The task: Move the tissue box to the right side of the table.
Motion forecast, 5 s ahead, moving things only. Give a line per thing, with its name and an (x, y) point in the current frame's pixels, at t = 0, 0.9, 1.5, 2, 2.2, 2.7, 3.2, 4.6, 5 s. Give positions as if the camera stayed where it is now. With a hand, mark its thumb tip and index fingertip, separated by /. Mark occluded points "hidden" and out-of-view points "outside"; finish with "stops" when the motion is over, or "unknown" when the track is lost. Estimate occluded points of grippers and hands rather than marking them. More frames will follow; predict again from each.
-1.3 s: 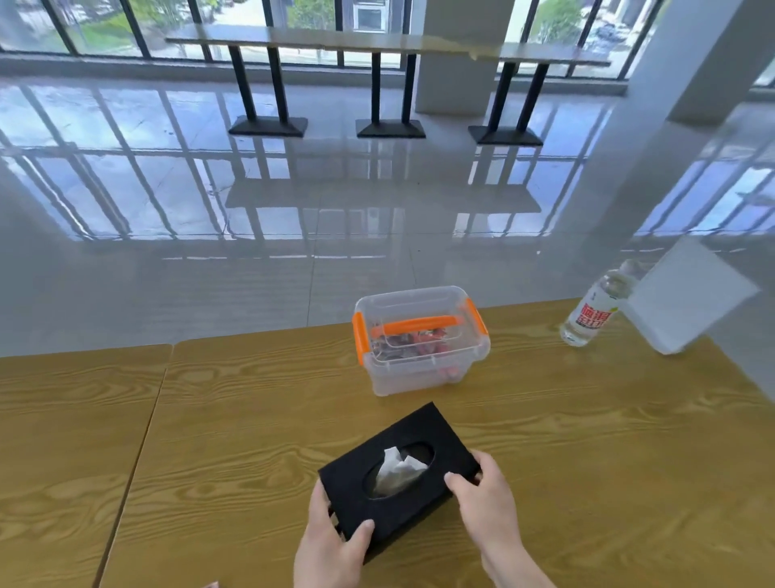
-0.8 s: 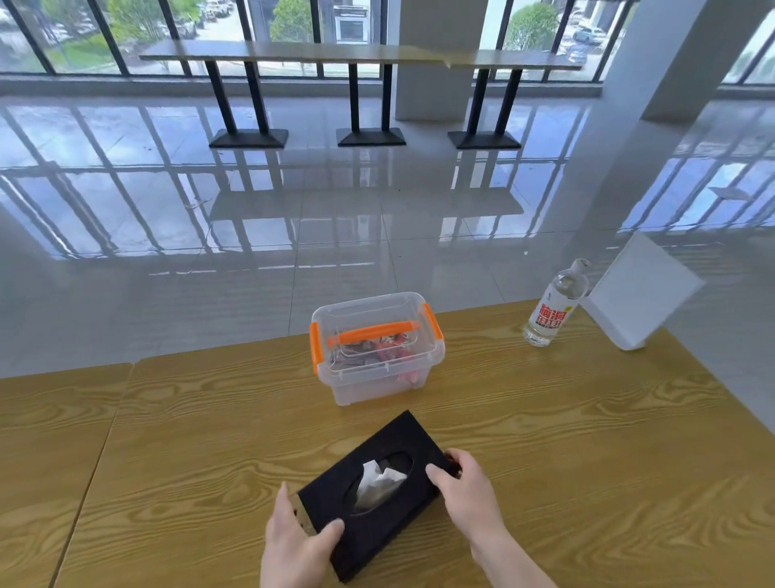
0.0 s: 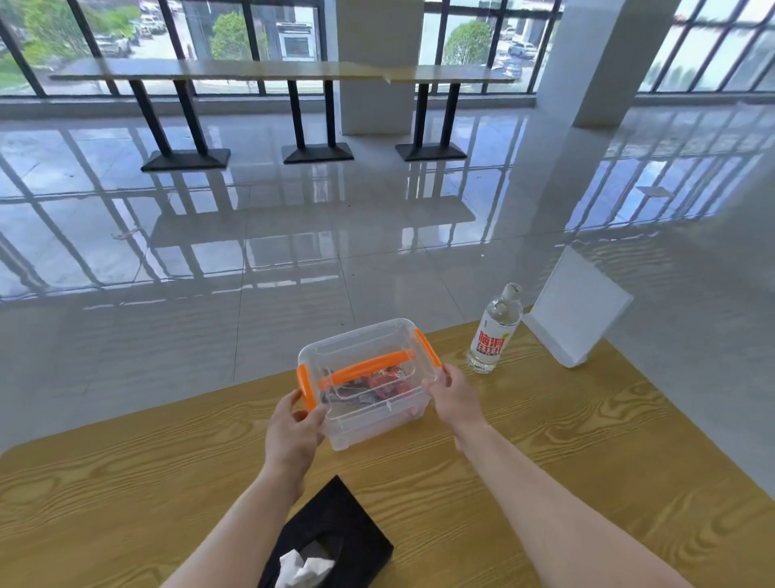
black tissue box: (322, 552) (322, 552) (322, 552) (322, 552) (322, 552) (317, 568) (356, 515) (315, 437) (340, 468)
clear plastic container with orange handle: (369, 382) (440, 357) (444, 350) stops
clear bottle with red and white label: (494, 332) (518, 319) stops
left hand: (325, 406)/(306, 390) (408, 372)/(382, 361) (408, 361)/(384, 354) (297, 483)/(278, 449) (248, 552)/(213, 527) (274, 580)/(222, 560) (316, 534)/(288, 503) (278, 471)/(253, 428) (302, 507)/(272, 459)
right hand: (429, 379)/(433, 366) (506, 320)/(526, 310) (505, 324)/(525, 310) (465, 422)/(471, 410) (384, 491)/(389, 468) (377, 526)/(377, 517) (412, 490)/(426, 471) (358, 432)/(369, 411) (385, 465)/(402, 433)

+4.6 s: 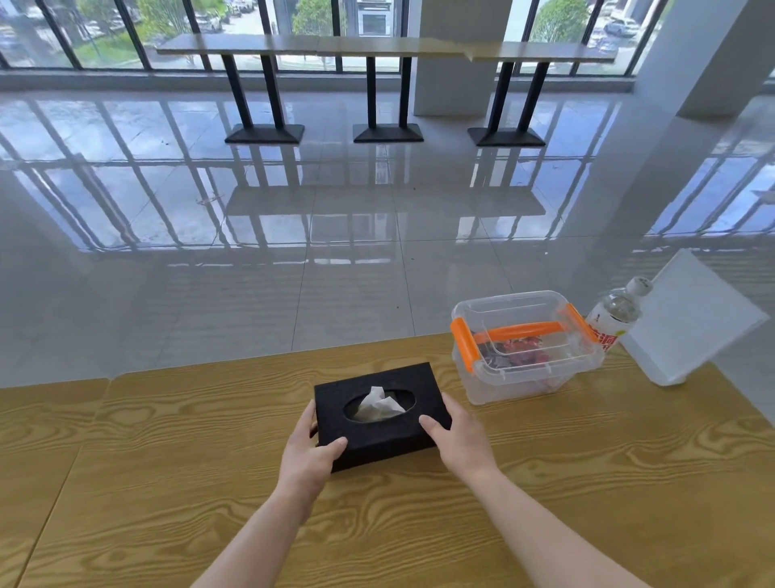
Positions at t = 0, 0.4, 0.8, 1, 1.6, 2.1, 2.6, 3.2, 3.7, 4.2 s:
black tissue box: (380, 413) (402, 445) (400, 473) (399, 484) (385, 413) (384, 391) (384, 383) stops
left hand: (345, 441)/(324, 395) (367, 480)/(340, 428) (360, 519)/(332, 459) (357, 534)/(326, 473) (349, 440)/(328, 399) (358, 425)/(323, 383) (357, 413)/(325, 372) (357, 408)/(326, 368) stops
right hand: (424, 417)/(436, 396) (450, 455)/(469, 425) (450, 492)/(471, 459) (451, 505)/(470, 469) (430, 416)/(452, 393) (418, 409)/(447, 369) (417, 398)/(446, 363) stops

